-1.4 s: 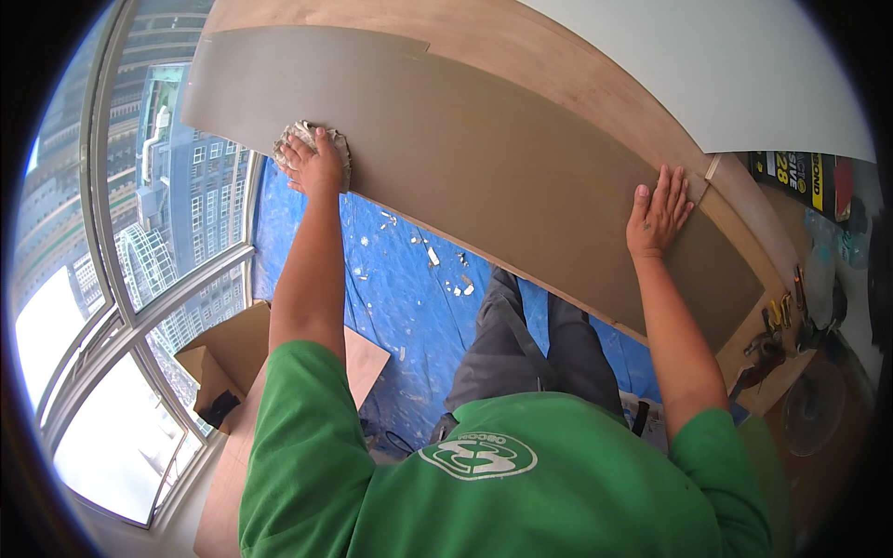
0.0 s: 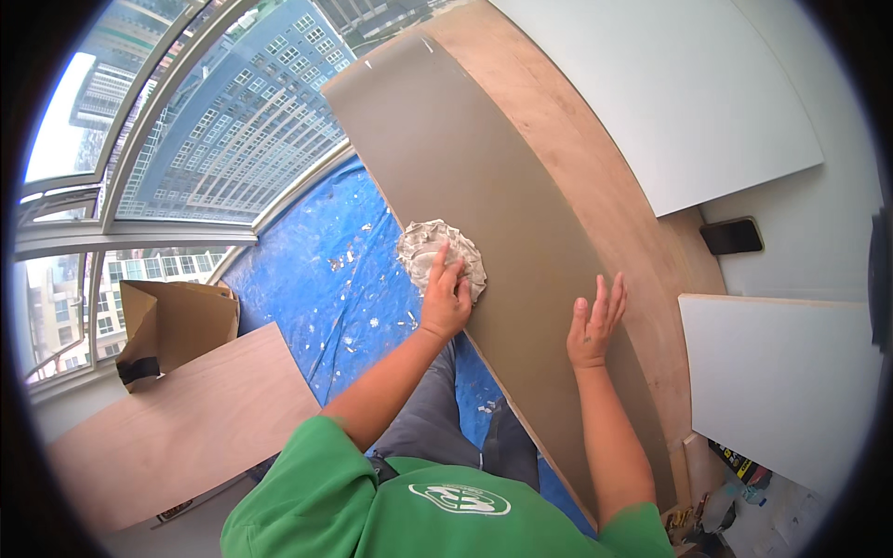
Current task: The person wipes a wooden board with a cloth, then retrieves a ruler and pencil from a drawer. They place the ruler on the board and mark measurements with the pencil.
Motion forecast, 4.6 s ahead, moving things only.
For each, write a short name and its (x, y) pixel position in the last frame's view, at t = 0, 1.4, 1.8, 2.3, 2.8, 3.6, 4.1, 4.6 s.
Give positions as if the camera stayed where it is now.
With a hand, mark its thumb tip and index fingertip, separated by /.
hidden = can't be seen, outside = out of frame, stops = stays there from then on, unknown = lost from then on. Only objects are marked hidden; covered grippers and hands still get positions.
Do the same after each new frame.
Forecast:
crumpled beige cloth: (441, 261) (390, 88) (529, 238) (390, 102) (394, 148) (385, 266) (527, 92) (527, 92)
left hand: (462, 284)/(461, 257) (406, 59)/(381, 50) (547, 245)/(559, 206) (409, 75)/(388, 59) (414, 134)/(408, 102) (392, 292)/(397, 247) (457, 121)/(453, 103) (369, 159)/(363, 149)
right hand: (585, 302)/(606, 279) (564, 266)/(592, 244) (562, 266)/(590, 244) (560, 268)/(589, 246) (557, 266)/(585, 244) (553, 266)/(582, 242) (556, 266)/(583, 243) (561, 267)/(589, 243)

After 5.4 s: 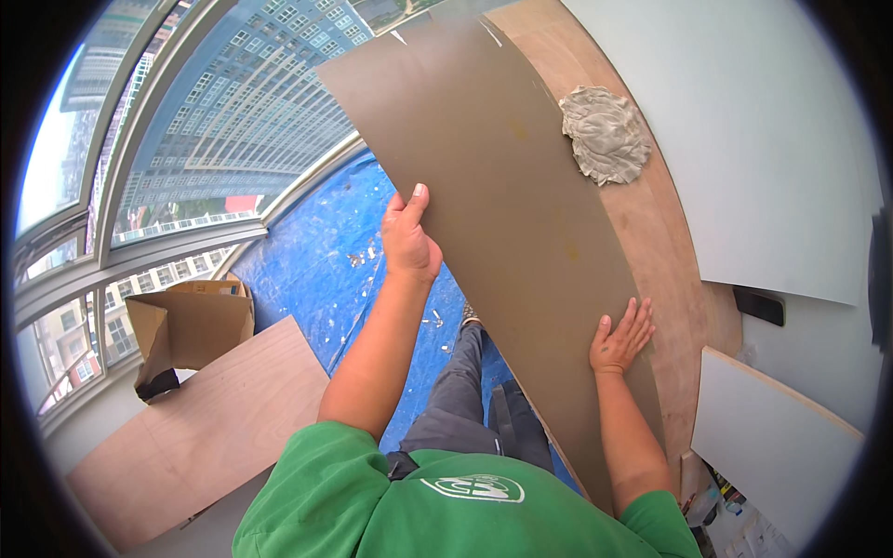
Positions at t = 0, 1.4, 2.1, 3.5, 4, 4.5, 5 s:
long brown laminate board: (530, 251) (602, 376) (621, 533) stops
left hand: (421, 182)/(425, 173) (466, 272)/(469, 272) (553, 535)/(547, 527) (521, 542)/(520, 537) (502, 556)/(501, 550) outside outside

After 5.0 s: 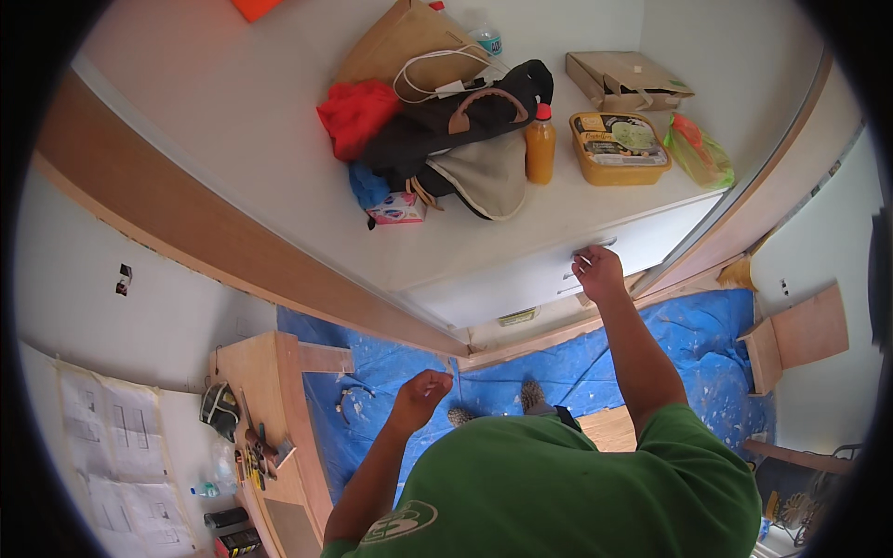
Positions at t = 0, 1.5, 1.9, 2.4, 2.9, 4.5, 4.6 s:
white drawer: (565, 261) (588, 316) (587, 312) (587, 313) (582, 297) (573, 324) (573, 324)
steel ruler: hidden hidden hidden hidden (430, 375) (406, 530) (409, 534)
left hand: (447, 384)/(447, 382) (465, 330)/(460, 334) (470, 349)/(463, 333) (463, 326)/(456, 314) (375, 427)/(377, 401) (390, 546)/(391, 541) (396, 551)/(397, 546)
right hand: (589, 249)/(589, 247) (630, 367)/(628, 364) (630, 362)/(625, 362) (627, 361)/(624, 359) (626, 349)/(623, 338) (552, 398)/(551, 397) (532, 391)/(530, 390)

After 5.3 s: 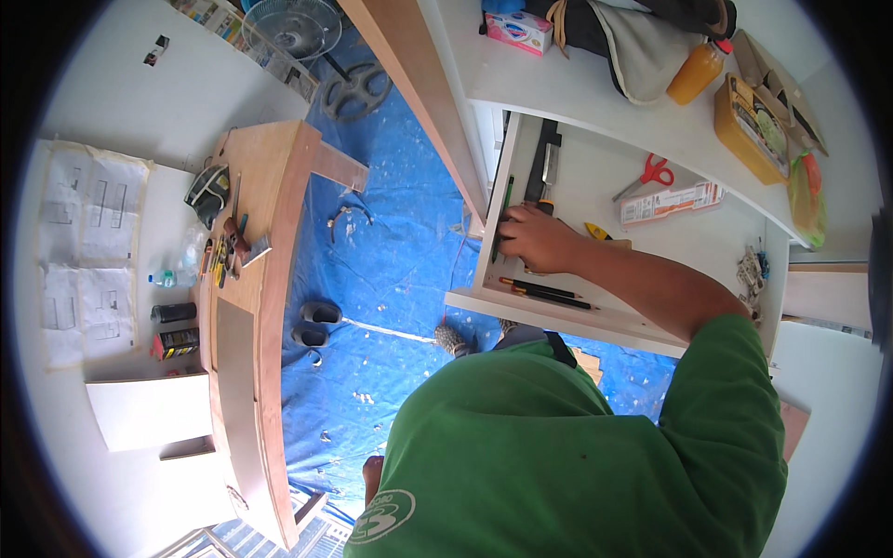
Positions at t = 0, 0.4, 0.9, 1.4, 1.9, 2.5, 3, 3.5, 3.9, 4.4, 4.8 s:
steel ruler: (373, 400) (387, 409) (387, 400) hidden hidden hidden hidden (395, 407) (397, 409) (400, 412) (406, 413)
yellow pencil: (542, 240) (567, 240) (594, 251) (592, 249) (590, 250) (592, 251) (591, 250) (580, 252) (566, 256) (545, 259) (528, 256)
left hand: (385, 455)/(386, 454) (363, 441)/(368, 438) (360, 424)/(365, 421) (365, 432)/(370, 430) (367, 431)/(373, 429) (368, 430)/(374, 427) (372, 430)/(377, 427) (371, 427)/(376, 424) (372, 430)/(376, 427) (382, 429)/(385, 428) (388, 430)/(392, 430)
right hand: (520, 255)/(506, 254) (559, 222)/(548, 226) (592, 223)/(574, 228) (591, 226)/(571, 205) (583, 230)/(571, 209) (578, 232)/(570, 207) (577, 230)/(569, 204) (563, 213)/(560, 237) (559, 211)/(546, 240) (547, 229)/(540, 233) (539, 228)/(537, 236)

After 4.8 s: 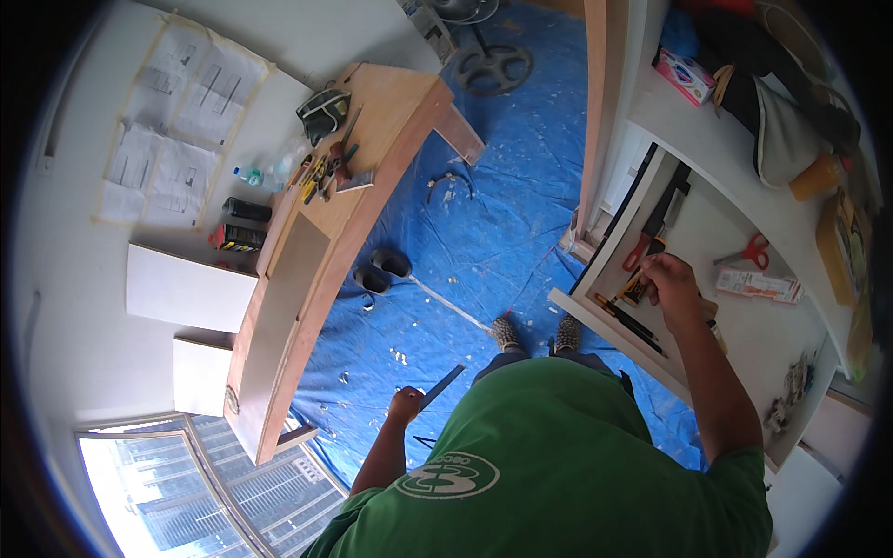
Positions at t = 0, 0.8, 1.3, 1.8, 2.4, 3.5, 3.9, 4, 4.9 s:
white drawer: (705, 300) (705, 300) (705, 300) (705, 300) (705, 300) (705, 300) (705, 300) (705, 300) (698, 318)
steel ruler: (441, 386) (433, 390) (422, 399) (444, 373) (432, 371) (438, 372) (444, 383) stops
yellow pencil: (632, 283) (612, 267) (622, 268) (622, 268) (622, 268) (622, 268) (622, 268) (622, 268) hidden
black pencil with eraser: (624, 315) (624, 315) (624, 315) (624, 315) (624, 315) (626, 318) (648, 341) (629, 367) (684, 331)
left hand: (417, 396)/(420, 397) (409, 395)/(411, 395) (409, 399)/(414, 398) (397, 401)/(395, 401) (393, 389)/(398, 388) (402, 387)/(407, 384) (416, 393)/(421, 392) (419, 391)/(421, 390) (428, 386)/(431, 389)
right hand: (646, 262)/(641, 269) (628, 267)/(621, 260) (622, 274)/(610, 265) (639, 296)/(639, 296) (653, 341)/(651, 337) (642, 336)/(640, 330) (658, 381)/(649, 369) (638, 393)/(630, 379) (684, 332)/(680, 321)

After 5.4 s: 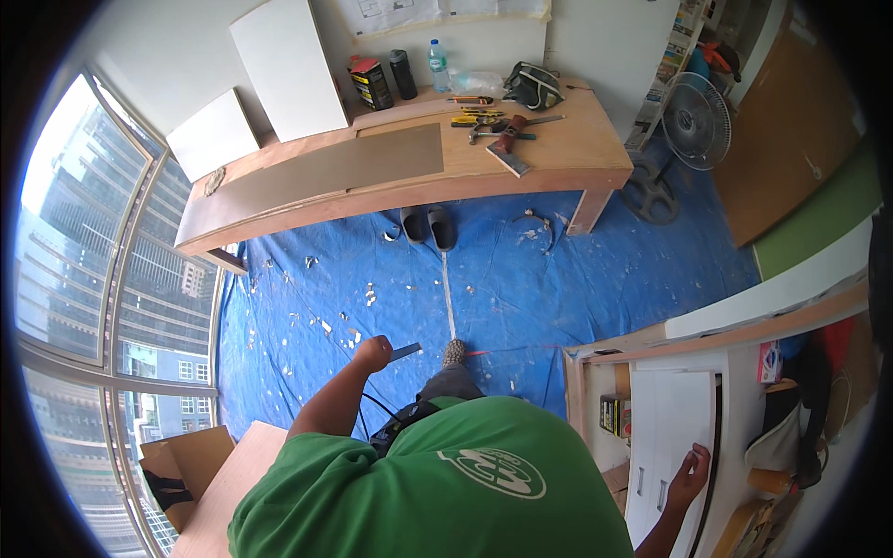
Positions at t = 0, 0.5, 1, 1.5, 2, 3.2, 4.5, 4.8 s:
white drawer: (694, 453) (711, 435) (717, 397) hidden hidden hidden hidden hidden
steel ruler: (402, 352) (382, 308) (364, 246) (317, 185) (261, 198) (187, 241) (195, 242) (200, 222)
black pencil with eraser: (694, 460) (717, 436) (549, 315) (515, 224) (369, 161) (203, 219) (202, 231) (206, 222)
left hand: (387, 347)/(385, 348) (361, 310)/(365, 311) (337, 268)/(339, 263) (294, 225)/(295, 219) (273, 211)/(272, 208) (210, 233)/(210, 238) (185, 251)/(187, 254) (182, 248)/(181, 250)
right hand: (691, 456)/(694, 448) (710, 449)/(715, 442) (560, 342)/(560, 336) (514, 240)/(521, 246) (370, 174)/(378, 175) (209, 225)/(210, 222) (206, 233)/(206, 230) (206, 228)/(214, 229)

